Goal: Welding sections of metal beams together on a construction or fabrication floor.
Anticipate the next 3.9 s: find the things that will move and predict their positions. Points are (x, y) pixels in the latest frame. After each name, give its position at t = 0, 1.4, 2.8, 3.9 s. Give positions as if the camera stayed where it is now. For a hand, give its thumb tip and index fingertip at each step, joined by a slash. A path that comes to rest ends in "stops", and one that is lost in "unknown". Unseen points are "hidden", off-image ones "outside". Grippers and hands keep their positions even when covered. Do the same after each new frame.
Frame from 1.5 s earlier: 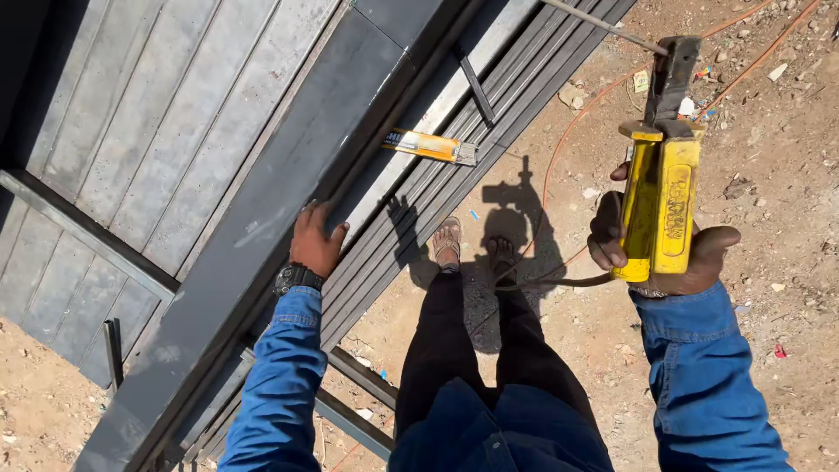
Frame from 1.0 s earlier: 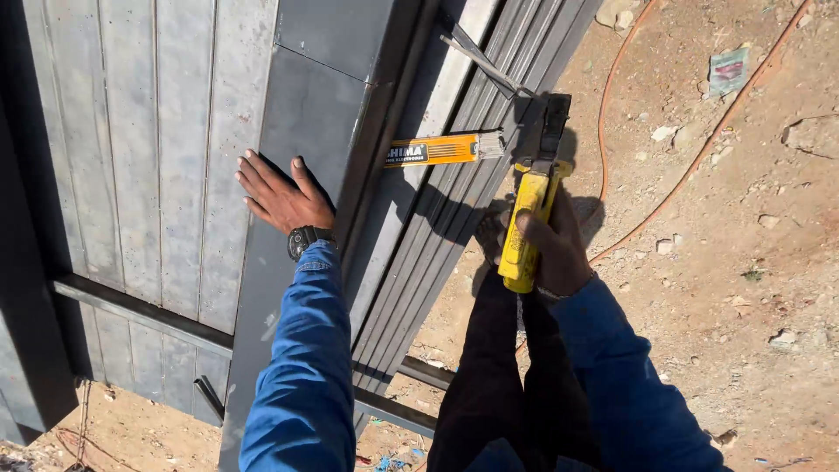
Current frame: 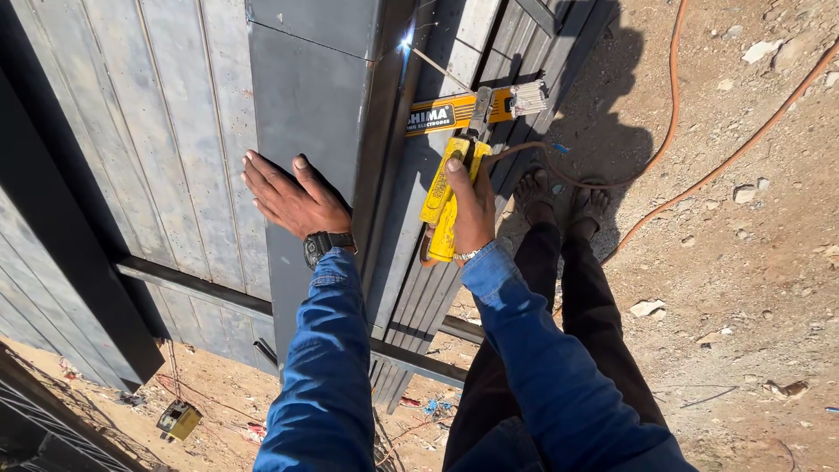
right hand: (458, 164)/(448, 161) (447, 172)/(450, 159) (438, 166)/(441, 157) (437, 168)/(443, 152)

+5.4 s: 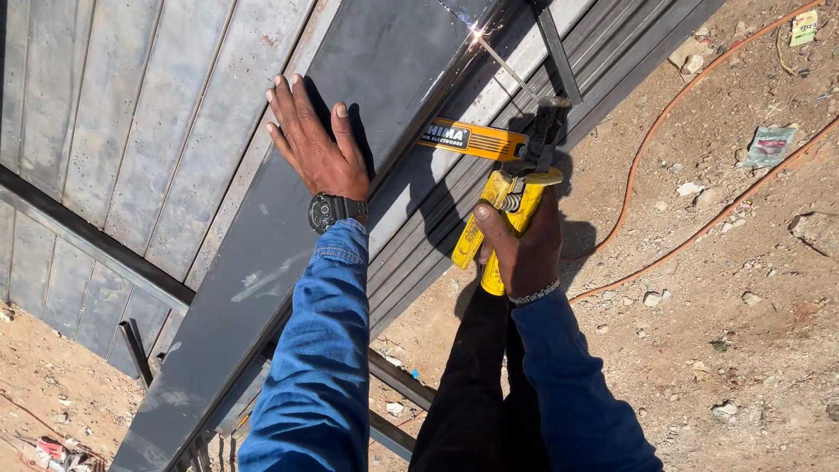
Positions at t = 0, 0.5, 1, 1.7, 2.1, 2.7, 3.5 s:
yellow welding electrode holder: (515, 203) (517, 200) (516, 197) (512, 193) (519, 189) (514, 190) (552, 203)
right hand: (484, 207)/(510, 180) (482, 206)/(511, 177) (478, 205)/(510, 174) (477, 201)/(509, 166) (483, 194)/(516, 161) (479, 196)/(510, 161) (519, 218)/(554, 173)

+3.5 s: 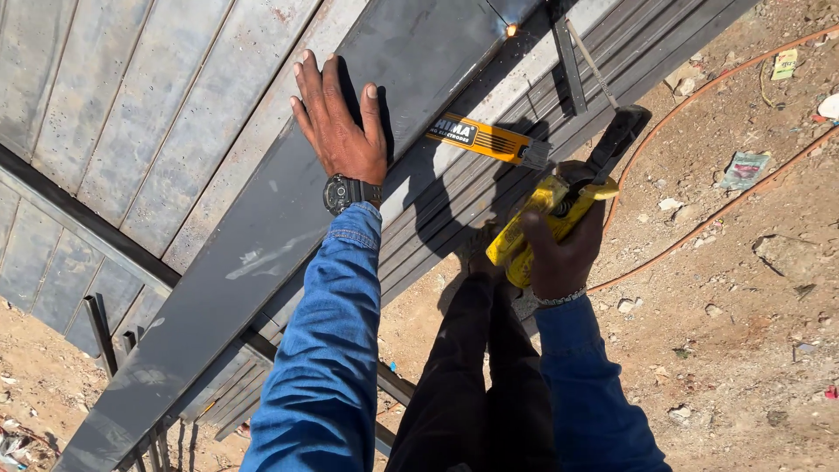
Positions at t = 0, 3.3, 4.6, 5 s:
left hand: (369, 88)/(334, 58) (450, 242)/(453, 240) (459, 348)/(463, 338) (502, 317)/(500, 301)

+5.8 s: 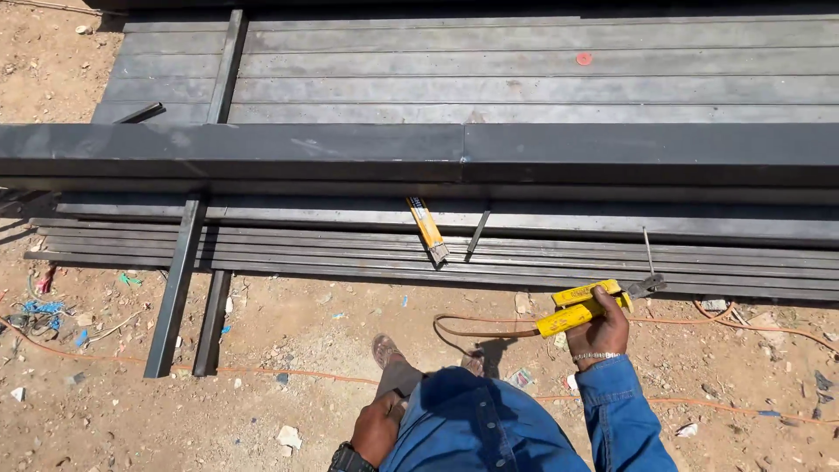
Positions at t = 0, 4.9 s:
yellow welding electrode holder: (590, 305) (552, 376)
left hand: (403, 404)/(403, 401) (425, 251)/(418, 243)
right hand: (602, 293)/(595, 289) (584, 391)/(569, 355)

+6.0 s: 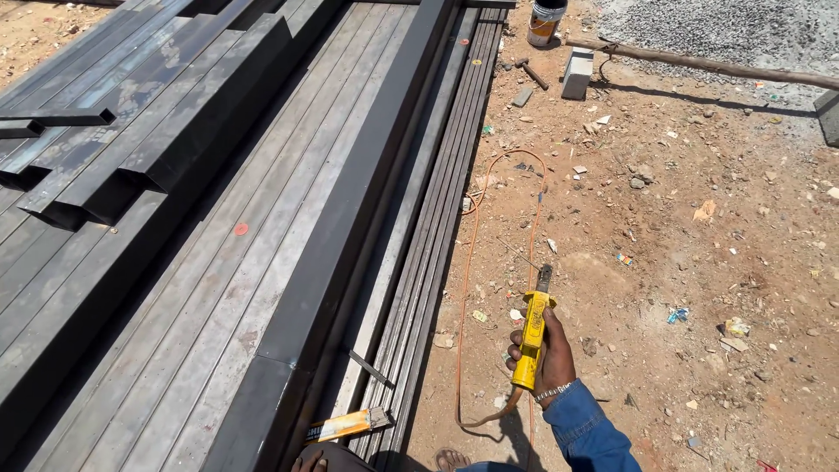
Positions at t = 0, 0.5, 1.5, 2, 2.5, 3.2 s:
yellow welding electrode holder: (534, 332) (560, 346) hidden hidden hidden (250, 375)
right hand: (552, 310)/(522, 314) (580, 323)/(555, 329) (440, 280)/(426, 294) unknown

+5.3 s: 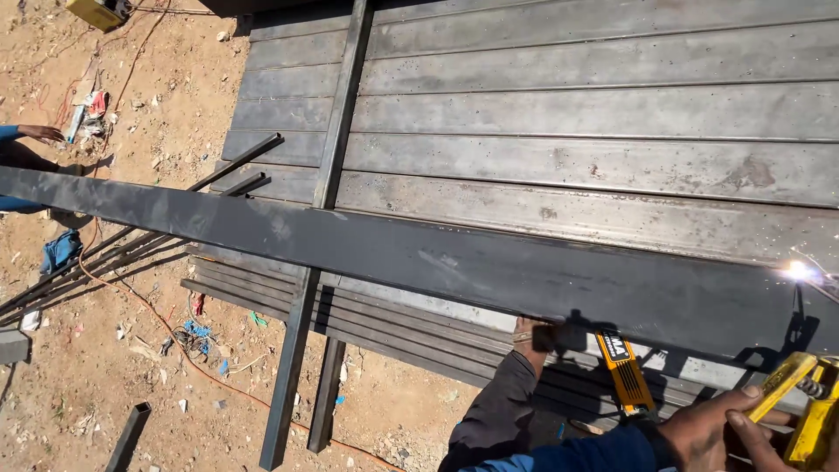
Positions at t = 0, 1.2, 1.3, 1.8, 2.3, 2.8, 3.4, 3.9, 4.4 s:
yellow welding electrode holder: (810, 404) (783, 386) stops
left hand: (733, 382)/(762, 398) (701, 376)/(722, 388) (702, 374)/(722, 387) (703, 375)/(720, 389) (704, 373)/(720, 392) (702, 376)/(714, 393) (702, 377)/(716, 392) (701, 375)/(717, 396) (706, 375)/(732, 402)
right hand: (732, 417)/(836, 391) (689, 400)/(813, 386) stops

